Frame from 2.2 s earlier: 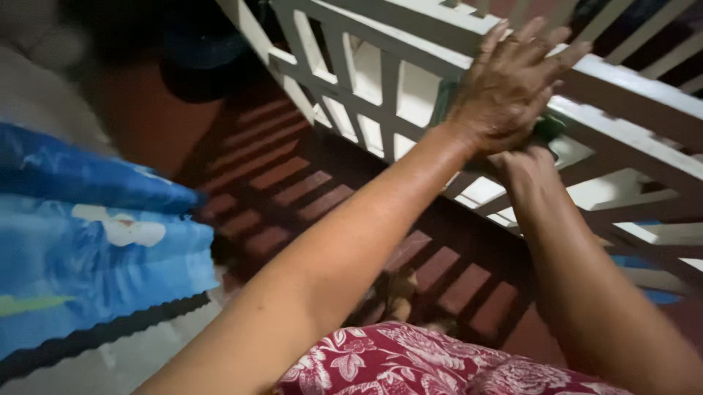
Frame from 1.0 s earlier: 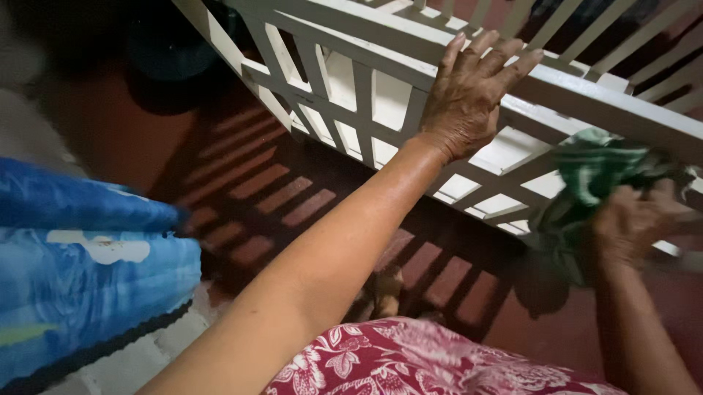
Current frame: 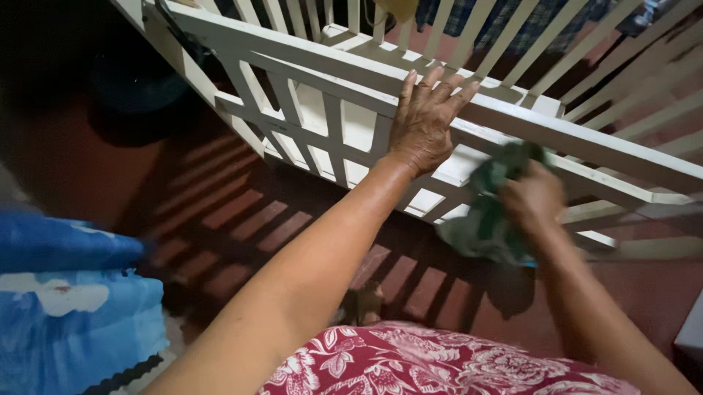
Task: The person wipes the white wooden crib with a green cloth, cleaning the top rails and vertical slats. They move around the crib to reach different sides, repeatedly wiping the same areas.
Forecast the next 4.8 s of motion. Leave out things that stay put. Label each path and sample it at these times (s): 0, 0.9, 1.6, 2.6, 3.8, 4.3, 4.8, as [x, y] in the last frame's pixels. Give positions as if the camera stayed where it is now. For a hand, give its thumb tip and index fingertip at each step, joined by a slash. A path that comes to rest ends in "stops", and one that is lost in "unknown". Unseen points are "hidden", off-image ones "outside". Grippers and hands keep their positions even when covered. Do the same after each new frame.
green striped cloth: [494, 203] [454, 190] [376, 168] [365, 174] [624, 242] [573, 232] [608, 261]
left hand: [438, 115]/[477, 80] [360, 89]/[392, 49] [364, 82]/[363, 41] [373, 93]/[364, 42] [524, 163]/[558, 108] [525, 163]/[558, 108] [571, 182]/[599, 118]
right hand: [511, 183]/[522, 179] [466, 177]/[475, 166] [355, 134]/[368, 111] [350, 133]/[362, 115] [599, 228]/[615, 225] [599, 229]/[607, 223] [636, 237]/[635, 209]

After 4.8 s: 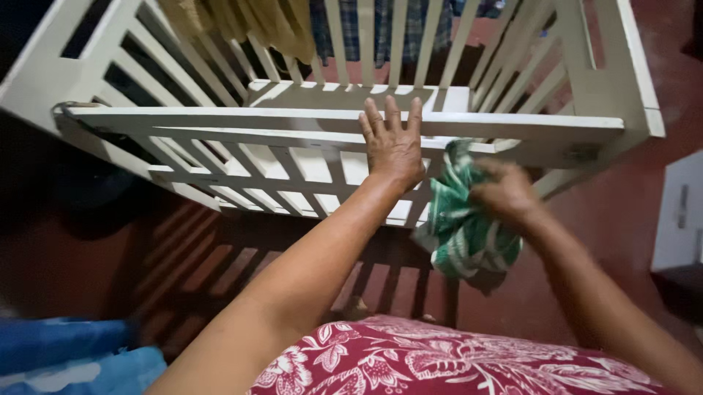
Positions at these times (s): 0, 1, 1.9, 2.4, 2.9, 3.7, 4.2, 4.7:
green striped cloth: [467, 217] [499, 151] [505, 156] [456, 152] [455, 150] [436, 91] [412, 150] [389, 146]
left hand: [414, 159]/[411, 100] [419, 173]/[423, 102] [410, 176]/[428, 104] [406, 174]/[424, 104] [409, 179]/[421, 109] [311, 22]/[313, 7] [402, 151]/[401, 103] [371, 146]/[371, 113]
right hand: [478, 190]/[476, 166] [529, 124]/[529, 107] [532, 117]/[531, 97] [478, 153]/[465, 122] [467, 112]/[476, 113] [560, 37]/[558, 12] [405, 143]/[415, 99] [412, 151]/[393, 104]

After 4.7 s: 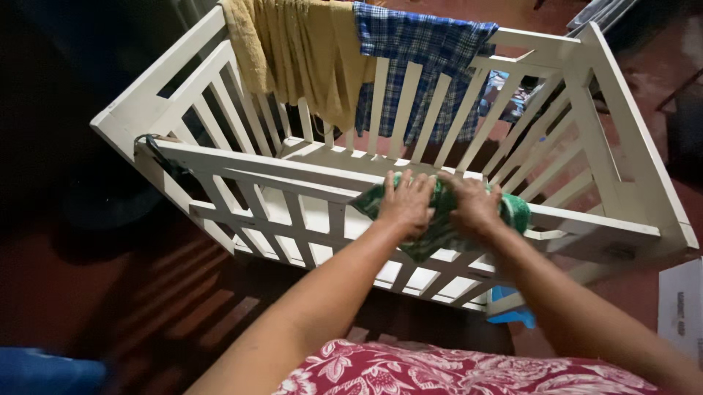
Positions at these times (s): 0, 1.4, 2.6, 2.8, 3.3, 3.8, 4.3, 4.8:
green striped cloth: [442, 211] [464, 207] [398, 187] [371, 182] [311, 172] [259, 164] [250, 162] [395, 180]
left hand: [426, 208]/[428, 180] [464, 213]/[455, 191] [373, 184]/[375, 156] [328, 167]/[326, 143] [279, 149]/[272, 129] [229, 145]/[223, 129] [223, 140]/[210, 125] [376, 181]/[364, 146]
right hand: [461, 218]/[448, 175] [471, 238]/[474, 185] [424, 231]/[404, 169] [409, 231]/[400, 172] [359, 210]/[336, 156] [302, 182]/[268, 141] [291, 173]/[256, 137] [416, 223]/[411, 154]

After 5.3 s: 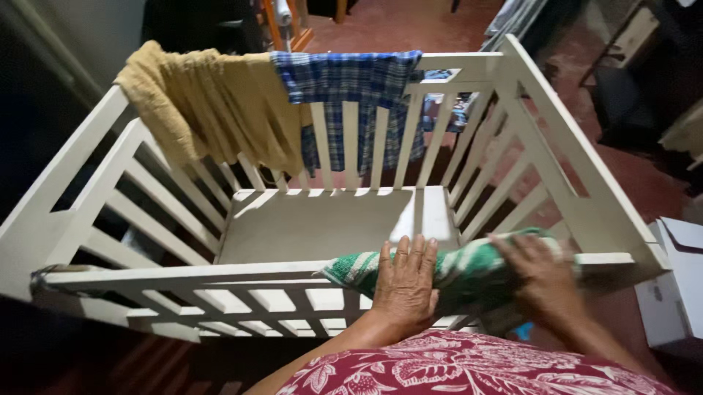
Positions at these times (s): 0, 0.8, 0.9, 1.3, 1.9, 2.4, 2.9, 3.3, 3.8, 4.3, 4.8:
green striped cloth: [461, 272] [512, 272] [497, 274] [457, 273] [433, 281] [389, 274] [360, 273] [332, 275] [281, 279] [200, 279] [174, 277]
left hand: [437, 294]/[431, 241] [498, 309]/[514, 246] [467, 299]/[485, 244] [448, 298]/[449, 246] [410, 303]/[408, 248] [364, 299]/[362, 243] [347, 292]/[341, 246] [310, 273]/[300, 242] [245, 274]/[239, 244] [161, 265]/[158, 239] [136, 258]/[122, 239]
right hand: [507, 288]/[492, 237] [525, 289]/[525, 235] [523, 298]/[516, 237] [473, 303]/[463, 240] [468, 300]/[447, 242] [423, 305]/[394, 238] [374, 302]/[348, 249] [351, 317]/[329, 250] [324, 285]/[291, 250] [266, 282]/[207, 256] [228, 284]/[174, 256]

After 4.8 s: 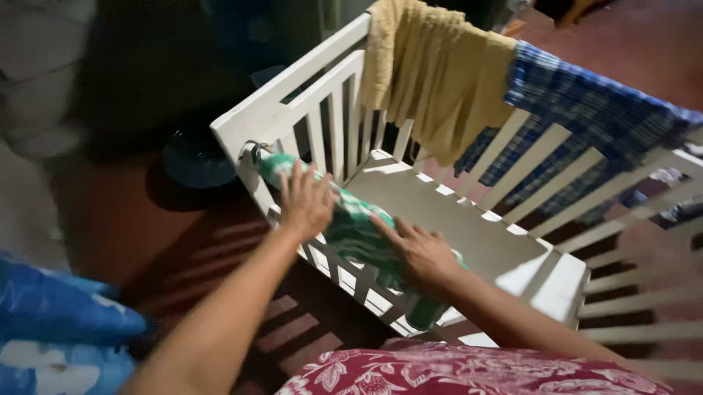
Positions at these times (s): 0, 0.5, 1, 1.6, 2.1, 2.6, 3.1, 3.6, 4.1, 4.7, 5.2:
green striped cloth: [360, 230] [567, 355] outside outside outside outside outside outside outside outside outside
left hand: [337, 193]/[331, 169] [539, 349]/[545, 302] outside outside outside outside/[668, 379] outside/[644, 375] [601, 386]/[612, 372] [607, 389]/[621, 370] outside/[666, 394] outside
right hand: [407, 270]/[379, 217] outside/[611, 336] outside outside outside outside outside outside outside/[686, 392] outside outside

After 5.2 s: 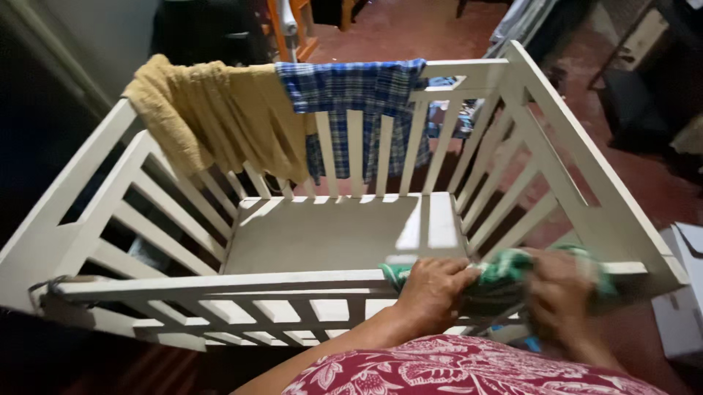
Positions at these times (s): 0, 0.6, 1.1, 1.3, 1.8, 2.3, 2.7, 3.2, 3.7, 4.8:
green striped cloth: [500, 280] [497, 286] [634, 258] [604, 282] [590, 264] [564, 271] [476, 288] [453, 288] [439, 288] [377, 293]
left hand: [467, 291]/[479, 270] [472, 292]/[487, 280] [583, 258]/[591, 242] [584, 289]/[590, 274] [547, 270]/[563, 252] [491, 251]/[501, 236] [451, 292]/[455, 280] [435, 297]/[428, 286] [403, 297]/[406, 279] [338, 295]/[341, 278]
right hand: [527, 267]/[523, 252] [518, 269]/[521, 267] [622, 238]/[633, 231] [625, 235]/[639, 226] [602, 193]/[624, 177] [633, 260]/[624, 234] [484, 286]/[476, 265] [455, 284]/[457, 268] [453, 285]/[456, 267] [392, 298]/[386, 263]

